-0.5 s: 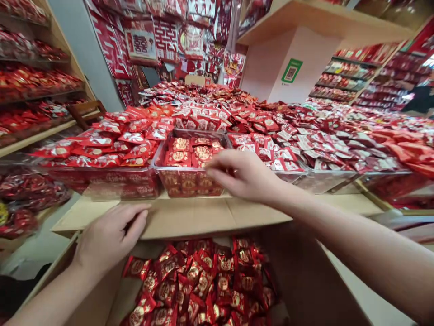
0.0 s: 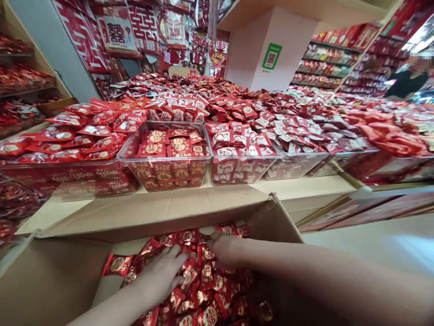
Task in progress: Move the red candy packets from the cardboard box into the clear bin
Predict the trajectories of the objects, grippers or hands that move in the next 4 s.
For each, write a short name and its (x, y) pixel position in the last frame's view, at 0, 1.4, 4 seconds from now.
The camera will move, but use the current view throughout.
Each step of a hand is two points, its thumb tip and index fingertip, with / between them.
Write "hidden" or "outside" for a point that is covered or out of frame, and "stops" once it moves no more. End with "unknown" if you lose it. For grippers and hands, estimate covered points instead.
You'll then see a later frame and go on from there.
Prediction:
right hand: (221, 267)/(215, 253) (178, 274)/(187, 258) (199, 286)/(206, 266)

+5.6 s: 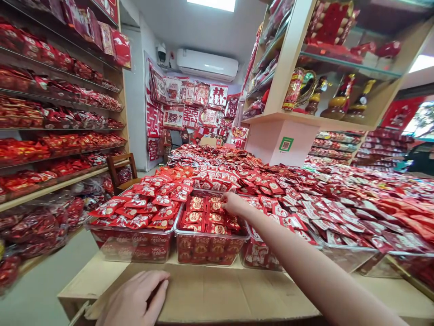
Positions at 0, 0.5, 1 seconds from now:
left hand: (164, 284)/(169, 280) (171, 283)/(171, 276) outside
right hand: (219, 205)/(220, 202) (241, 258)/(232, 257) outside

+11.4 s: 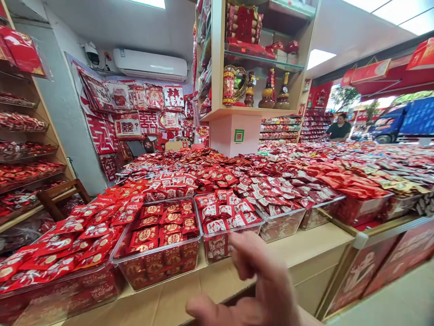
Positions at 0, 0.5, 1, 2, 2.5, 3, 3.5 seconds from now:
red and gold candy packet: hidden hidden (167, 314) (169, 286) (172, 283) (174, 202) hidden

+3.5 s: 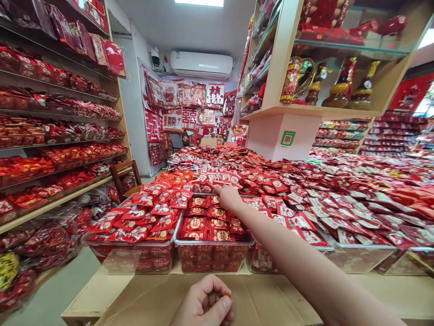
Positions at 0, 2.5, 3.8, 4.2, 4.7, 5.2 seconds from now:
red and gold candy packet: hidden (229, 307) (193, 229) hidden hidden hidden
red and gold candy packet: hidden outside (157, 322) (169, 308) (187, 304) outside
left hand: (232, 296)/(228, 299) (192, 316)/(195, 318) (164, 281)/(167, 286) (166, 280)/(172, 273) (187, 302)/(182, 275) (189, 316)/(187, 295)
right hand: (216, 196)/(218, 193) (243, 314)/(252, 312) (197, 228)/(191, 230) (183, 312)/(183, 288) (205, 306)/(206, 294) (198, 316)/(211, 304)

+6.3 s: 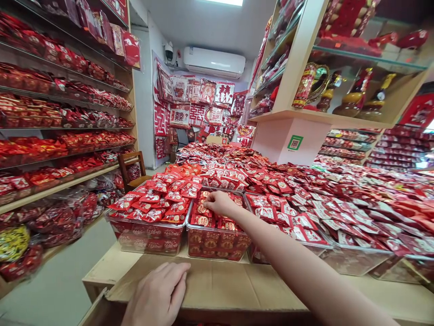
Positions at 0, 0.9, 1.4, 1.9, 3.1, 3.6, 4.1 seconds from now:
red and gold candy packet: hidden hidden hidden outside (224, 206) (229, 208) (229, 208)
left hand: (183, 276)/(190, 268) outside outside outside (172, 259)/(171, 260) (174, 262)/(169, 258) (176, 261)/(171, 254)
right hand: (206, 205)/(207, 208) outside outside outside (231, 211)/(229, 209) outside outside

